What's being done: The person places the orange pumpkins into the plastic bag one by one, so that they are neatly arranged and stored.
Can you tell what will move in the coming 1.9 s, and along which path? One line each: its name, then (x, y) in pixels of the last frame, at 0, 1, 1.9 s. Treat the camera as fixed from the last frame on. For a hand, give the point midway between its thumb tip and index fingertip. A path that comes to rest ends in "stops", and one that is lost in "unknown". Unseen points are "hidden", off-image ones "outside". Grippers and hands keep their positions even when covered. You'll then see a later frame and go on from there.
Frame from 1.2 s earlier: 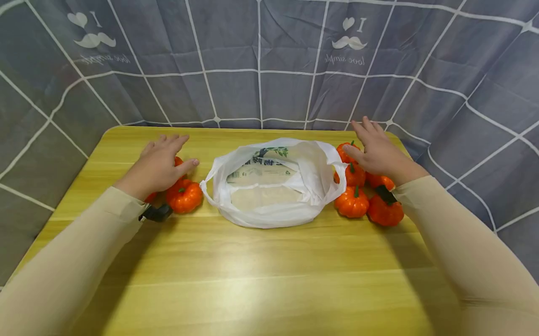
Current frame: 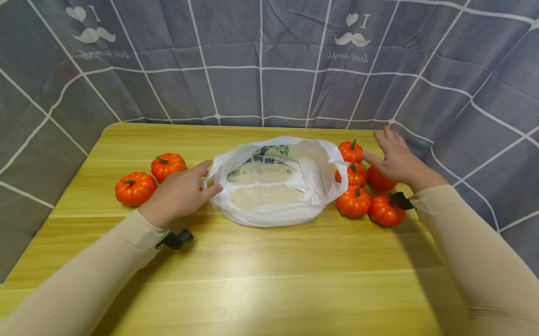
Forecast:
small orange pumpkin: (380, 179) (380, 176) (378, 143)
left hand: (213, 174) (226, 175) (221, 167)
right hand: (366, 142) (376, 168) (371, 143)

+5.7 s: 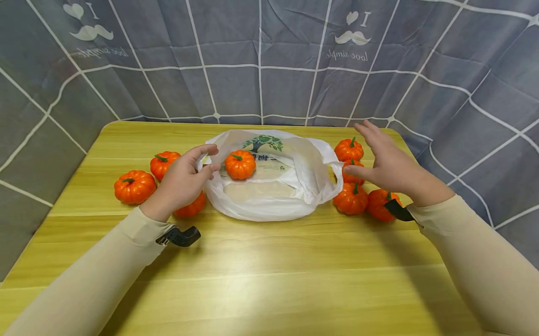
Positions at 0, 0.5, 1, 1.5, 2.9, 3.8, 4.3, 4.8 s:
small orange pumpkin: (383, 206) (383, 206) (383, 206) (383, 206) (384, 204) (380, 179) (366, 149) (313, 130)
right hand: (347, 146) (362, 159) (368, 172) (367, 180) (377, 198) (376, 182) (364, 150) (310, 135)

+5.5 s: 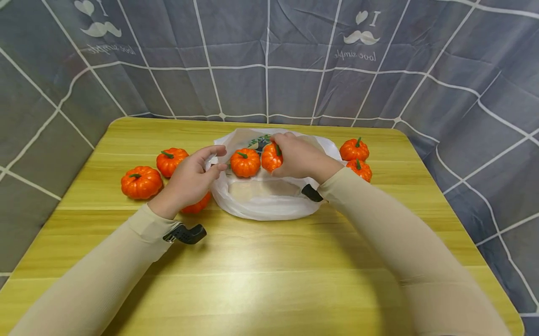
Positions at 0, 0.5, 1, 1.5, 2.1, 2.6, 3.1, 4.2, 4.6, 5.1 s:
right hand: (268, 157) (265, 158) (266, 159) (267, 159) (267, 159) (268, 159) (268, 159) (267, 158) (268, 158) (277, 145)

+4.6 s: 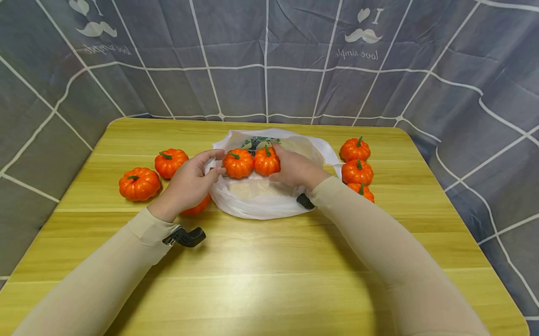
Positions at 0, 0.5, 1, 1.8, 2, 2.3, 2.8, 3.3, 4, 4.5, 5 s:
right hand: (268, 159) (276, 147) (333, 132) (365, 137) (364, 140) (360, 144) (354, 144) (352, 142) (353, 141) (352, 146) (349, 148)

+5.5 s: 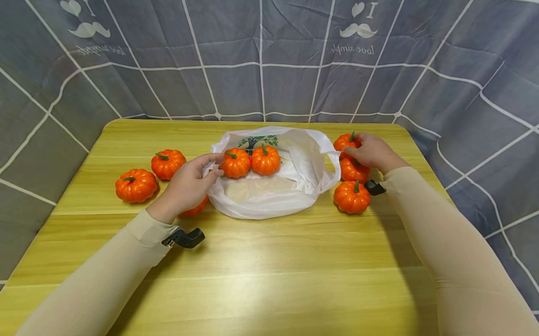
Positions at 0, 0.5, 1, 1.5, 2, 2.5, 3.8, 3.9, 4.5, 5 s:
small orange pumpkin: (346, 145) (345, 144) (344, 144) (344, 145) (343, 145) (344, 146) (344, 144) (345, 143) (347, 99) (264, 155)
right hand: (347, 143) (347, 142) (347, 141) (347, 142) (347, 141) (347, 142) (343, 143) (343, 143) (346, 98) (264, 152)

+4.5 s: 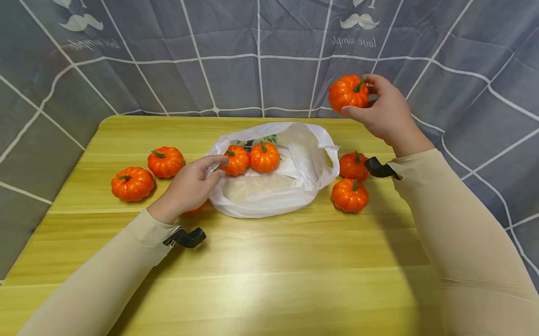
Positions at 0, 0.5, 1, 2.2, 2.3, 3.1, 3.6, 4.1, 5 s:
small orange pumpkin: (348, 94) (262, 153) (261, 159) (294, 157) stops
right hand: (347, 94) (262, 150) (259, 157) (294, 153) (294, 152) (322, 121) (331, 138) (331, 147) (328, 156)

